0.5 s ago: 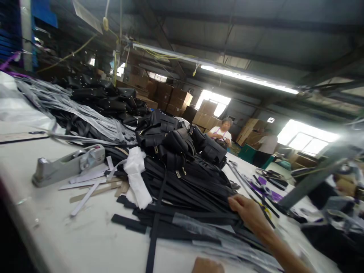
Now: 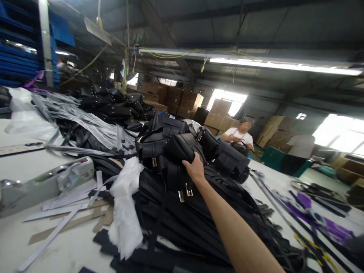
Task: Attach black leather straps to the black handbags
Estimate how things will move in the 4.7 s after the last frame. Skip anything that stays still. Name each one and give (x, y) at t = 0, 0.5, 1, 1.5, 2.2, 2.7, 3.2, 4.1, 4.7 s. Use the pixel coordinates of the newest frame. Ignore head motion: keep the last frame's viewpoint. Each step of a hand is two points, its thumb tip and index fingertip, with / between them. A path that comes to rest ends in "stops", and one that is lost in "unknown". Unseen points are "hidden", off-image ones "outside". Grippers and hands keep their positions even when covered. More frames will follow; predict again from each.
black handbag with gold clasp: (183, 149) (244, 146) hidden hidden hidden hidden hidden hidden hidden
right hand: (184, 159)/(194, 152) (276, 124)/(284, 125) unknown

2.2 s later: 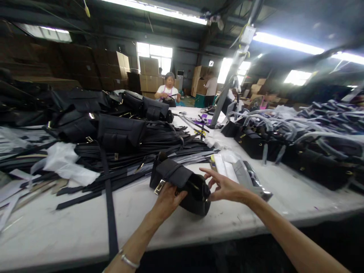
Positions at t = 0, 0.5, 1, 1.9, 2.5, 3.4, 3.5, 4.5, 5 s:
black handbag with gold clasp: (181, 184) (182, 189) (181, 189) (173, 199) (174, 201) (184, 202) (184, 202) (187, 203) (187, 203)
black leather strap with plastic sleeve: hidden hidden hidden hidden (171, 162) (169, 165) (171, 163) (170, 165) (177, 165)
left hand: (183, 192)/(184, 181) (190, 198)/(196, 191) (194, 215)/(207, 203) (150, 189)/(155, 194) (152, 178)/(150, 184) (157, 171)/(159, 170) (159, 168)/(161, 170) (141, 176)/(145, 173) (142, 182)/(148, 174)
right hand: (211, 197)/(199, 170) (205, 206)/(201, 183) (209, 218)/(196, 194) (164, 219)/(171, 214) (169, 207)/(172, 197) (189, 172)/(188, 177) (190, 169)/(189, 173) (194, 155)/(195, 161) (186, 159)/(191, 168)

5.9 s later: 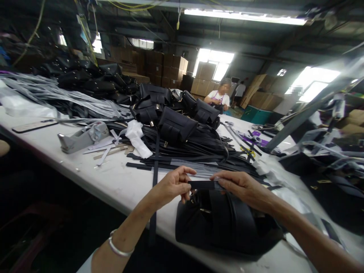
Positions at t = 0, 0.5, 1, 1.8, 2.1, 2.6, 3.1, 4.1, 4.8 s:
black handbag with gold clasp: (226, 224) (227, 224) (228, 225) (230, 224) (232, 224) (234, 224) (233, 225) (231, 226) (227, 227)
black leather strap with plastic sleeve: (225, 186) (231, 194) (232, 196) (230, 198) (231, 200) (232, 201) (233, 201) (232, 201) (234, 204)
left hand: (194, 187)/(195, 175) (195, 203)/(197, 189) (198, 204)/(199, 194) (202, 205)/(201, 198) (204, 206)/(202, 201) (203, 210)/(202, 201) (206, 209)/(204, 202) stops
right hand: (217, 181)/(210, 182) (219, 188)/(223, 199) (216, 192)/(225, 200) (207, 204)/(200, 196) (209, 204)/(206, 201) (212, 204)/(213, 206) (214, 203)/(215, 210) (210, 207)/(206, 205) (208, 202)/(211, 213)

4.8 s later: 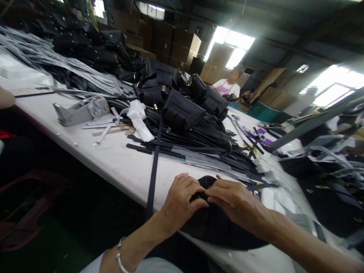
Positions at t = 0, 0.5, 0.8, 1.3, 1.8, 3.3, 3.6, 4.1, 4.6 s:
black leather strap with plastic sleeve: (238, 200) (240, 203) (242, 205) (242, 209) (241, 209) (230, 209) (219, 208) (202, 206) (189, 204)
left hand: (209, 200)/(206, 194) (207, 200)/(206, 197) (208, 204)/(207, 199) (201, 202)/(203, 201) (204, 210)/(206, 201) (194, 206)/(190, 206) (187, 207)/(180, 207) (173, 204)/(165, 209) (156, 202)/(148, 206)
right hand: (211, 195)/(212, 205) (211, 198)/(208, 203) (212, 201)/(213, 204) (210, 194)/(205, 196) (220, 210)/(212, 199) (208, 209)/(201, 200) (208, 209)/(202, 201) stops

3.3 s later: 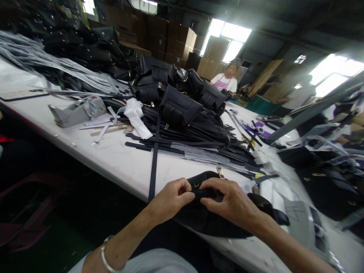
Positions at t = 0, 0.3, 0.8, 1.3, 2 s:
black leather strap with plastic sleeve: (227, 198) (217, 198) (201, 197) (188, 196) (201, 196)
left hand: (193, 197)/(189, 198) (187, 198)/(180, 200) (172, 197)/(165, 202) (156, 196)/(149, 201) (196, 196)/(199, 194)

